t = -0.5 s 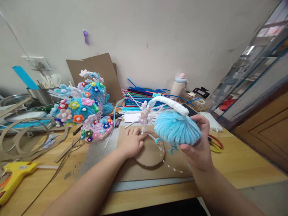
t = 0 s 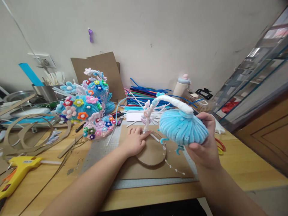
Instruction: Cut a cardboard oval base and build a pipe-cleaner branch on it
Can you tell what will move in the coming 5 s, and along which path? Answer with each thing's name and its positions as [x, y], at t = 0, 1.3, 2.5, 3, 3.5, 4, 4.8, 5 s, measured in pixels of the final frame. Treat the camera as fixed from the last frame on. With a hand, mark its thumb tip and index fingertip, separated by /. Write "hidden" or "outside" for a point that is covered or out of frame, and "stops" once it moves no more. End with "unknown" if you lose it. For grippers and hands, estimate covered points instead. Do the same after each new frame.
blue pipe-cleaner jellyfish ornament: [183, 128] [178, 120] [180, 118] stops
left hand: [144, 140]/[152, 132] [143, 141]/[152, 132] [143, 140]/[152, 132] [144, 139]/[152, 132] [143, 141]/[146, 135] stops
right hand: [189, 144]/[199, 118] [174, 127]/[182, 115] [154, 134]/[151, 134] [154, 135]/[152, 138] [154, 136]/[151, 138] [154, 136]/[151, 138] [153, 135]/[150, 132] [152, 136]/[148, 134]

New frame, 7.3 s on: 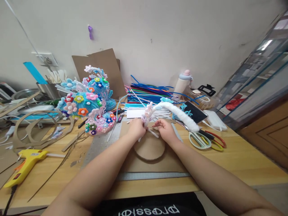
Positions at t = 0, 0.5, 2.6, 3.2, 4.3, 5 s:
white pipe-cleaner branch with flowers: [160, 106] [155, 92] [165, 106] [151, 101] [158, 108] [160, 106]
yellow hot glue gun: [28, 161] [28, 161] [93, 156] [112, 128] [126, 144] [127, 145]
left hand: [148, 128]/[146, 126] [148, 126]/[146, 127] [97, 170]/[103, 159] [123, 131]/[122, 129] [129, 147]/[134, 147] [131, 149]/[131, 153]
right hand: [159, 127]/[155, 125] [156, 125]/[154, 124] [158, 123]/[156, 128] [155, 125]/[156, 131] [154, 127]/[157, 135] [155, 126]/[158, 135]

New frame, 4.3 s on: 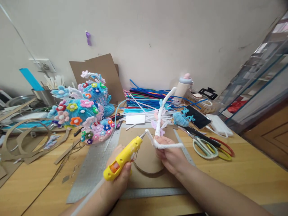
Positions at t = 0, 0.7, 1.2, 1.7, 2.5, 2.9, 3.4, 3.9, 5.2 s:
yellow hot glue gun: [124, 157] [125, 158] [126, 160] [126, 159] [127, 159] [130, 160] [131, 160] [130, 160] [134, 160]
left hand: [128, 161]/[134, 161] [130, 164]/[131, 167] [131, 164]/[130, 168] unknown

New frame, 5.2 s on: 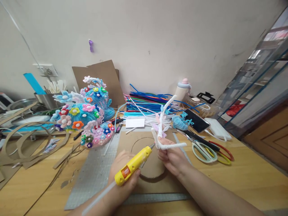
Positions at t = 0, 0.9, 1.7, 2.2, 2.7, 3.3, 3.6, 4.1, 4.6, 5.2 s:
yellow hot glue gun: [134, 164] [135, 162] [137, 162] [134, 166] [135, 164] [136, 163] [137, 164] [139, 164] stops
left hand: [140, 169]/[142, 167] [139, 165]/[136, 173] [141, 165]/[136, 175] [140, 169]/[142, 170] [139, 164]/[140, 169] [139, 165]/[139, 170] [139, 165]/[136, 174] stops

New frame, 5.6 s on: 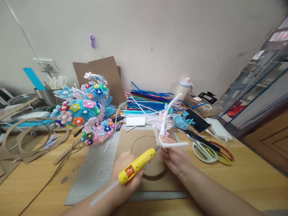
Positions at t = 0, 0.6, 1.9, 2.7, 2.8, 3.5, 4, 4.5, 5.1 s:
yellow hot glue gun: [138, 165] [144, 176] [145, 177] [144, 173] [144, 173] [145, 176] [144, 176] [145, 174] [146, 178]
left hand: [142, 168]/[139, 174] [151, 183]/[152, 177] [151, 179]/[144, 183] [150, 177]/[143, 180] [151, 179]/[147, 178] [151, 180]/[149, 177] [149, 177]/[146, 179] [150, 176]/[144, 180] [148, 180]/[150, 177]
right hand: [162, 136]/[164, 147] [156, 139]/[156, 144] [154, 141]/[153, 147] [157, 139]/[155, 144] [157, 139]/[155, 144] [155, 139]/[153, 147] [156, 139]/[155, 147] [157, 139]/[156, 145] [158, 138]/[157, 145]

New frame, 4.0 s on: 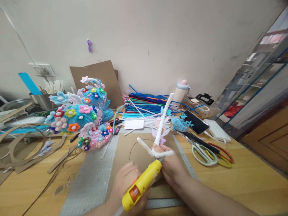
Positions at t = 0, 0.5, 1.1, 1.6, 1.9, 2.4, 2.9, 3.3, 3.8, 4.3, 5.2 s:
left hand: [148, 185]/[145, 187] [149, 184]/[143, 188] [148, 188]/[149, 185] [148, 186]/[147, 184] [149, 185]/[144, 188] [149, 181]/[142, 188] [148, 184]/[144, 187] [147, 187]/[148, 182] [149, 186]/[146, 187] [148, 182]/[141, 187] [146, 179]/[141, 187]
right hand: [154, 144]/[154, 151] [156, 144]/[154, 149] [157, 143]/[156, 149] [156, 144]/[154, 151] [156, 144]/[155, 150] [159, 143]/[157, 150] [160, 141]/[159, 149] [160, 142]/[158, 149] [160, 142]/[159, 149] [161, 142]/[159, 148] [163, 140]/[165, 151]

